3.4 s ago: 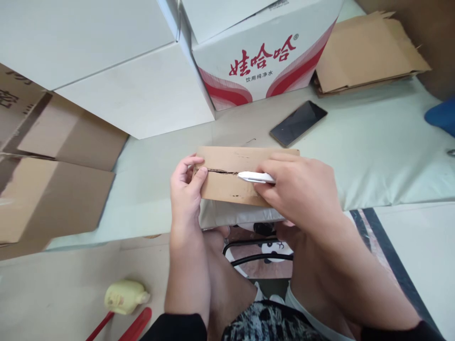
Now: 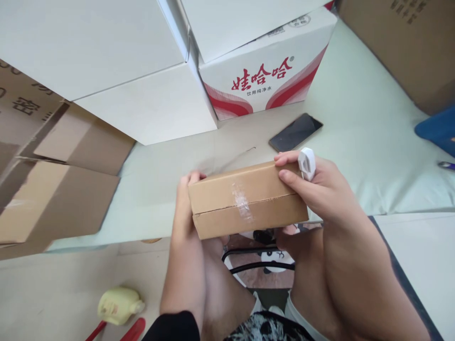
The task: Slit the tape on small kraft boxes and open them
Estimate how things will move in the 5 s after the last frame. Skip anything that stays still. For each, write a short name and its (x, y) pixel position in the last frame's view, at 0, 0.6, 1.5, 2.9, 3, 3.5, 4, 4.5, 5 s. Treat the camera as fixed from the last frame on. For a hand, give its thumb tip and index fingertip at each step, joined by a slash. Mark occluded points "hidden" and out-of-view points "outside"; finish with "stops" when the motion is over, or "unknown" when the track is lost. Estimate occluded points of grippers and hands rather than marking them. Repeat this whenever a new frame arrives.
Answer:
small kraft cardboard box: (247, 200) (249, 194) (250, 189) stops
white utility knife: (307, 164) (370, 163) (370, 183) (364, 173) (366, 173) (368, 172) stops
left hand: (201, 172)/(205, 181) (206, 176)/(210, 170) stops
right hand: (279, 172)/(275, 168) (324, 151)/(310, 157) (380, 154)/(354, 175) (365, 149)/(349, 170) (362, 149)/(349, 169) (359, 150)/(349, 168) (356, 150)/(350, 168) (368, 143)/(355, 165) (372, 146)/(359, 165)

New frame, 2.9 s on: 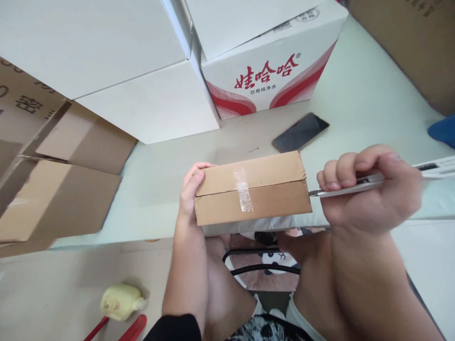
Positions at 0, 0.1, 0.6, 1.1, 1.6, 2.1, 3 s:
white utility knife: (380, 180) (383, 180) (385, 179) (386, 178) (386, 176) (385, 175) (390, 176)
right hand: (381, 153)/(363, 175) (378, 153)/(362, 175) (375, 154)/(362, 173) (371, 154)/(363, 174) (384, 146)/(368, 170) (389, 150)/(373, 170) (404, 150)/(385, 167)

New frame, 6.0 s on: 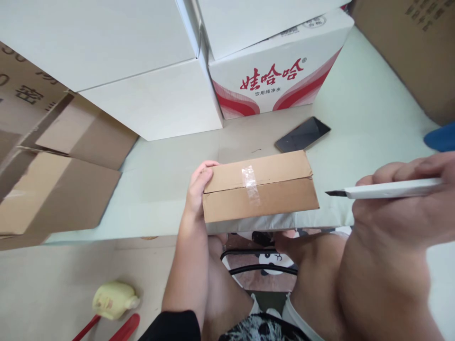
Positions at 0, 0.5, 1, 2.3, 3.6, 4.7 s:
small kraft cardboard box: (260, 186) (260, 186) (259, 186) (258, 180) (250, 180) (249, 181)
white utility knife: (398, 189) (371, 173) (383, 175) (333, 179) (335, 204) (324, 204)
left hand: (216, 168)/(219, 170) (215, 167)/(218, 170) (214, 167)/(217, 169) (243, 198)/(249, 184) (251, 191)/(248, 172) (249, 190)/(243, 171)
right hand: (431, 161)/(421, 178) (339, 164)/(335, 169) (357, 158)/(368, 162) (323, 172)/(294, 165) (286, 190)/(294, 197) (277, 192)/(283, 198)

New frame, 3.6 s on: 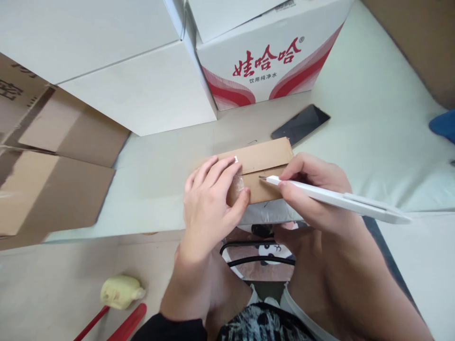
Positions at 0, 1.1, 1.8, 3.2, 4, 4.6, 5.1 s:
white utility knife: (331, 197) (319, 198) (326, 195) (321, 192) (331, 189) (337, 189) (351, 190)
left hand: (244, 186)/(241, 166) (242, 184)/(236, 165) (242, 185)/(236, 166) (243, 187)/(249, 168) (243, 188)/(250, 169) (244, 188)/(249, 169) (241, 188)/(230, 174)
right hand: (279, 184)/(288, 190) (270, 186)/(277, 192) (276, 182)/(281, 190) (274, 179)/(276, 185) (282, 179)/(284, 184) (285, 179)/(288, 184) (291, 174)/(298, 179)

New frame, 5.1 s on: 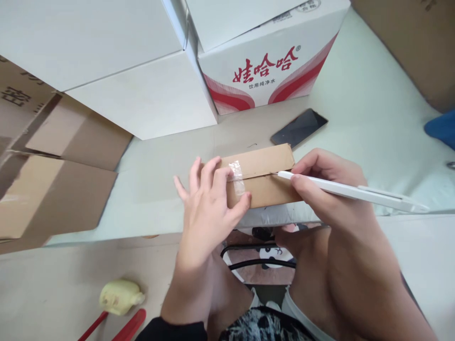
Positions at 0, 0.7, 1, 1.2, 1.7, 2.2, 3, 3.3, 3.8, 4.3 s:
small kraft cardboard box: (245, 179) (244, 179) (244, 178) (243, 178) (243, 178) (246, 178) (246, 179) (247, 180) (248, 180) (254, 188)
white utility knife: (347, 191) (286, 210) (282, 208) (279, 206) (294, 205) (288, 207) (294, 204) (328, 203) (319, 143) hidden
left hand: (242, 191)/(231, 176) (246, 193)/(229, 176) (243, 194)/(230, 176) (243, 193)/(230, 176) (246, 190)/(230, 175) (214, 182)/(212, 165) (218, 181)/(214, 167) (210, 181)/(204, 163) (191, 166)/(192, 181) (200, 190)/(212, 171)
right hand: (290, 177)/(297, 182) (252, 202)/(247, 194) (246, 200)/(244, 193) (247, 197)/(244, 194) (260, 192)/(258, 192) (254, 199)/(250, 195) (262, 191)/(259, 191) (283, 190)/(280, 195) (313, 157)/(309, 151) (294, 162)/(291, 163)

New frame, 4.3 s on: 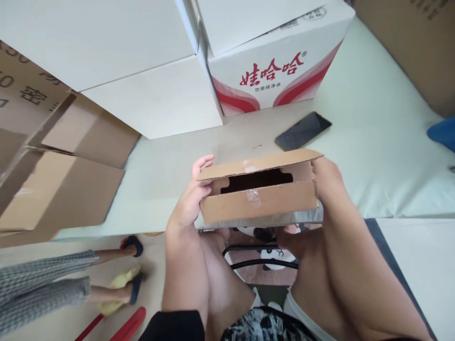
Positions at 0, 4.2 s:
small kraft cardboard box: (259, 187) (236, 136)
left hand: (207, 187)/(219, 169) (175, 154)/(188, 158)
right hand: (299, 163)/(295, 164) (269, 182)/(273, 185)

